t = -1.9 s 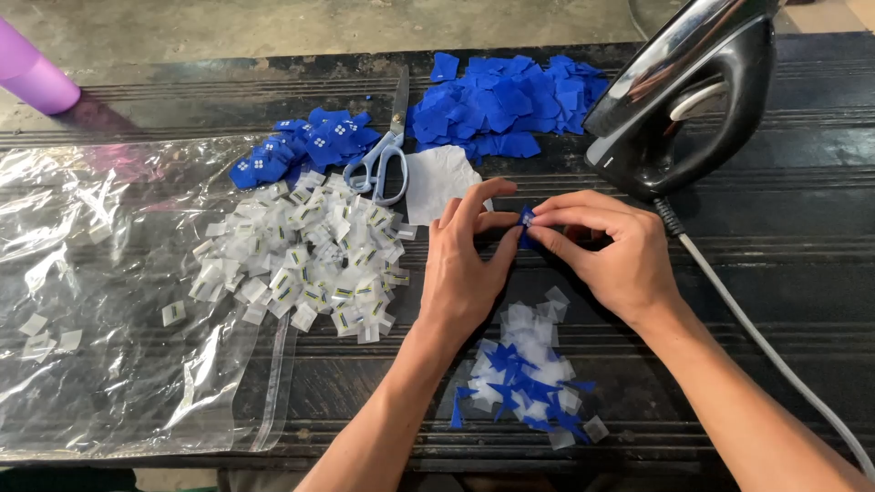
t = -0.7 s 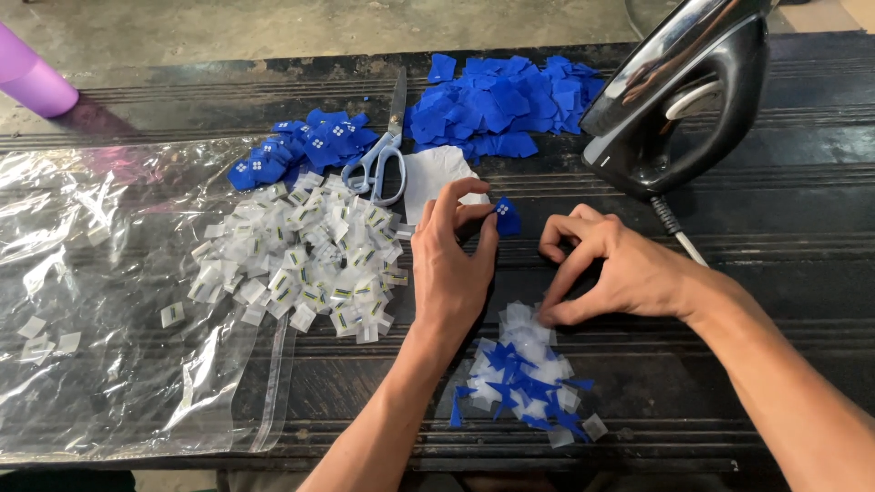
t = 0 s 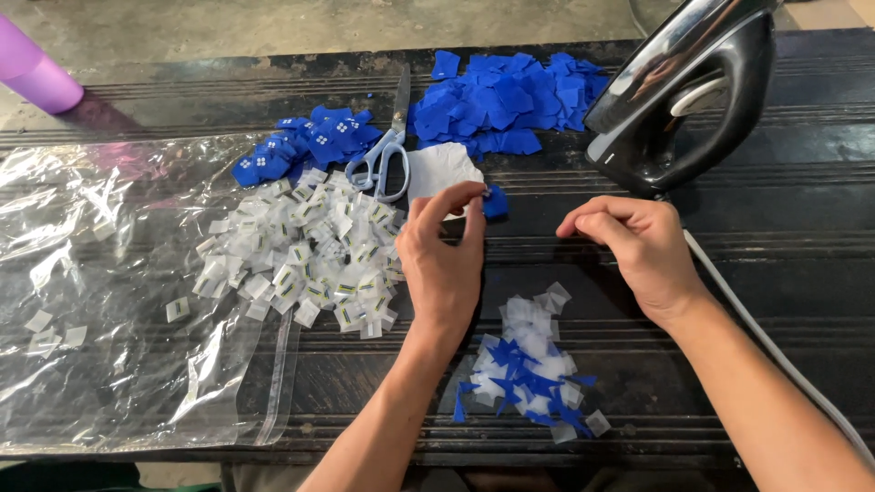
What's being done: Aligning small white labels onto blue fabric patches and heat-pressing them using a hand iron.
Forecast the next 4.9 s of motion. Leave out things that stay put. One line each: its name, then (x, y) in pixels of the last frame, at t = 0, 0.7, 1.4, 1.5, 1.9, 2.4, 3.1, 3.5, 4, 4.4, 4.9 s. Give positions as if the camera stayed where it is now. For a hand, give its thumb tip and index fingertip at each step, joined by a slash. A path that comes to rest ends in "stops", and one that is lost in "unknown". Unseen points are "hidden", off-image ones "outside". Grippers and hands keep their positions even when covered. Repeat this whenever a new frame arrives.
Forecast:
blue fabric patch: (495, 202) (307, 148) hidden hidden hidden hidden hidden hidden hidden hidden hidden
blue fabric patch: hidden hidden hidden hidden hidden hidden hidden (518, 199) (524, 217) stops
left hand: (479, 205)/(483, 190) (317, 149)/(316, 135) (354, 163)/(356, 141) (374, 164)/(379, 135) (480, 197)/(486, 184) stops
right hand: (571, 214)/(554, 224) (565, 226)/(548, 237) (563, 230)/(547, 238) (562, 225)/(545, 234) (523, 207)/(523, 190) (498, 157)/(511, 138) (507, 149)/(510, 141) (524, 208)/(517, 204) (520, 227)/(532, 207) (531, 210)/(528, 194) (535, 206)/(536, 198)

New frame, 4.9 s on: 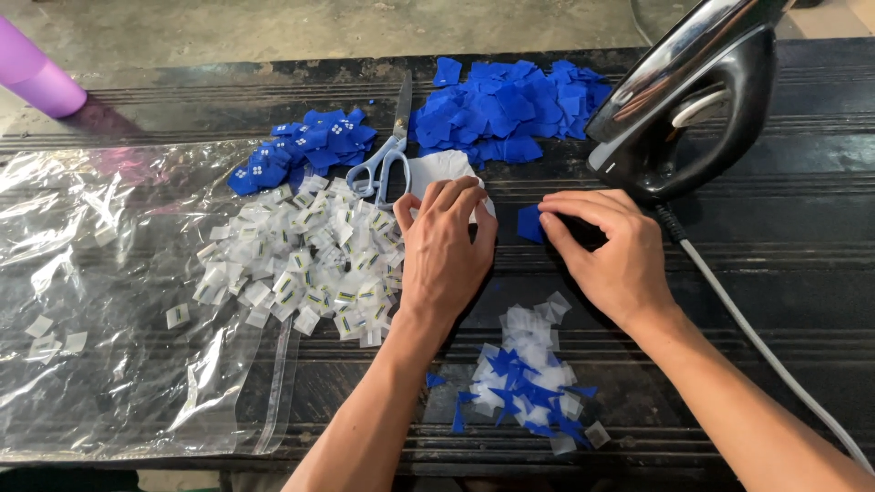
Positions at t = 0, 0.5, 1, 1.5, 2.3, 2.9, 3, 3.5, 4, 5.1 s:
left hand: (481, 206)/(489, 199) (346, 224)/(357, 203) (324, 241)/(324, 220) (320, 236)/(323, 225) (440, 206)/(450, 187) (526, 212)/(532, 201) (526, 212)/(531, 201) (525, 238)/(527, 227) stops

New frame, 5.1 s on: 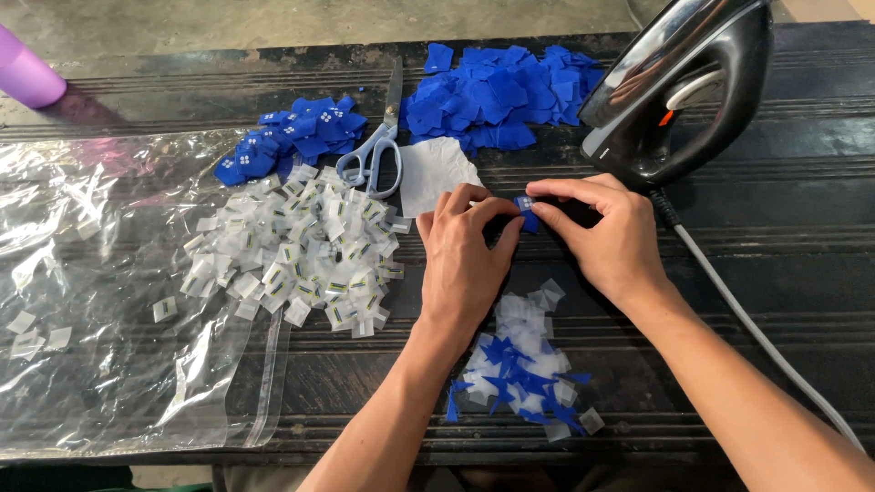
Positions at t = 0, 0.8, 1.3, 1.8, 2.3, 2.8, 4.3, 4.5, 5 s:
white pressing sheet: (436, 172) (436, 172) (436, 172) (444, 166) (504, 159) (541, 195) (532, 213) stops
left hand: (520, 220)/(515, 217) (520, 218)/(517, 216) (518, 216)/(519, 216) (455, 228)/(452, 186) (506, 207)/(520, 190) (500, 214)/(514, 177) (524, 226)/(504, 193) (520, 227)/(502, 196) (521, 221)/(503, 180)
right hand: (530, 205)/(530, 183) (538, 199)/(535, 182) (555, 189)/(546, 181) (561, 188)/(547, 181) (580, 172)/(552, 165) (564, 188)/(568, 168) (541, 206)/(547, 193) (539, 210)/(542, 199) (563, 180)/(556, 178)

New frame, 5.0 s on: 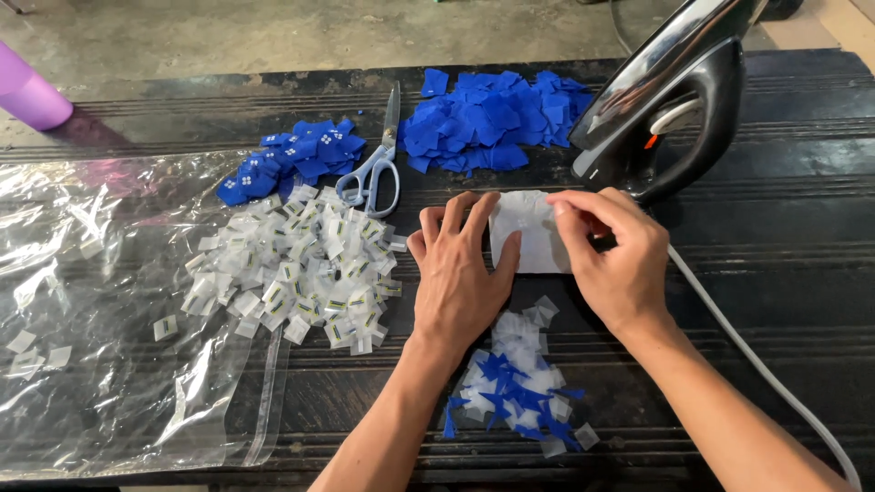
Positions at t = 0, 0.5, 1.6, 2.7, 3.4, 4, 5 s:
black clothes iron: (660, 112) (660, 112) (661, 226) (645, 235) (642, 232) (676, 121) (674, 101)
right hand: (553, 202)/(547, 200) (685, 129)/(721, 149) (612, 173)/(682, 173) (597, 203)/(659, 206) (596, 196)/(669, 211) (714, 46)/(728, 99) (757, 75)/(724, 92)

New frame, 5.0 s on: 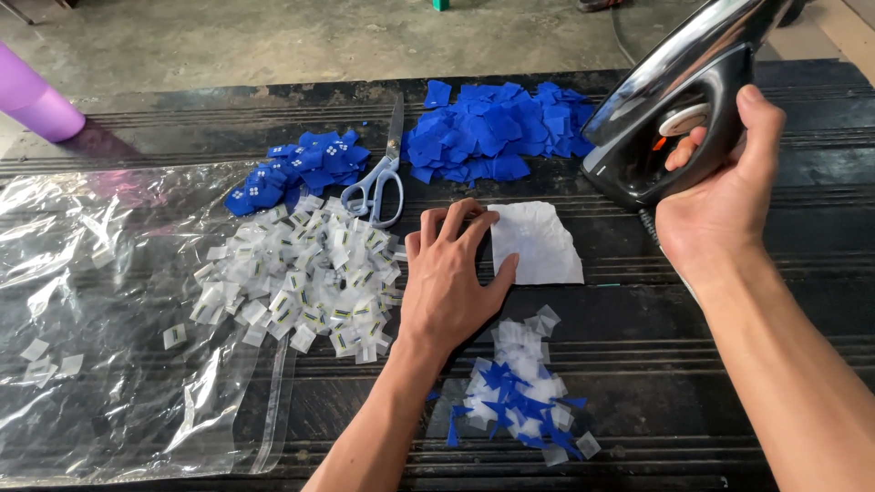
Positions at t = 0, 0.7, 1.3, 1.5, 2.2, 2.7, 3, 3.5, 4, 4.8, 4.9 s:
white pressing sheet: (536, 245) (536, 245) (532, 239) (527, 228) (518, 207) (466, 211) (454, 220) (431, 206) stops
left hand: (515, 259)/(497, 220) (513, 258)/(496, 220) (507, 291)/(513, 252) (503, 258)/(509, 252) (487, 231)/(489, 229) (440, 241)/(451, 218) (415, 256)/(435, 237) (453, 233)/(432, 218) (462, 232)/(426, 217) (512, 259)/(502, 234) (512, 262)/(504, 237)
right hand: (749, 92)/(718, 108) (754, 97)/(730, 126) (609, 206)/(620, 217) (599, 209)/(606, 221) (535, 249)/(525, 240) (530, 250)/(528, 241) (535, 251)/(529, 240) (534, 250)/(526, 242) (527, 253)/(527, 243) (521, 254)/(520, 225) (519, 254)/(521, 228)

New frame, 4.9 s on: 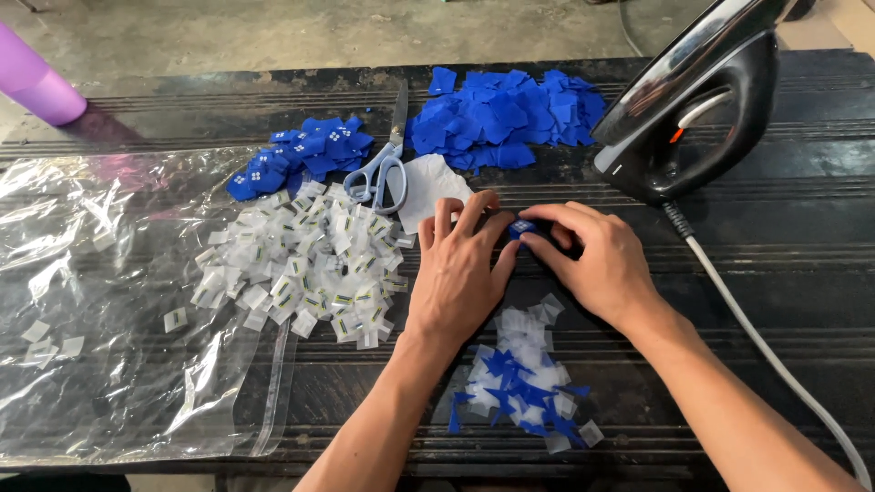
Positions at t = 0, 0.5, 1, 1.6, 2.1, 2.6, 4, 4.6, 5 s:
blue fabric patch: (521, 230) (520, 221) (519, 220) (516, 232) (516, 229) (507, 226) (356, 137) hidden hidden
small translucent label film: (522, 225) (522, 215) (519, 218) (517, 220) (527, 210) (527, 330) hidden hidden hidden
left hand: (517, 248)/(509, 223) (512, 228)/(511, 215) (510, 225)/(510, 221) (510, 225)/(512, 221) (505, 222)/(508, 220) (497, 216)/(499, 215) (348, 141)/(352, 132) (445, 182)/(456, 160) (474, 215)/(480, 196)
right hand: (525, 241)/(526, 215) (524, 229)/(522, 207) (518, 236)/(525, 206) (523, 227)/(526, 221) (532, 215)/(533, 210) (530, 333)/(530, 324) (530, 210)/(519, 200) (526, 218)/(517, 212) (502, 175)/(515, 150)

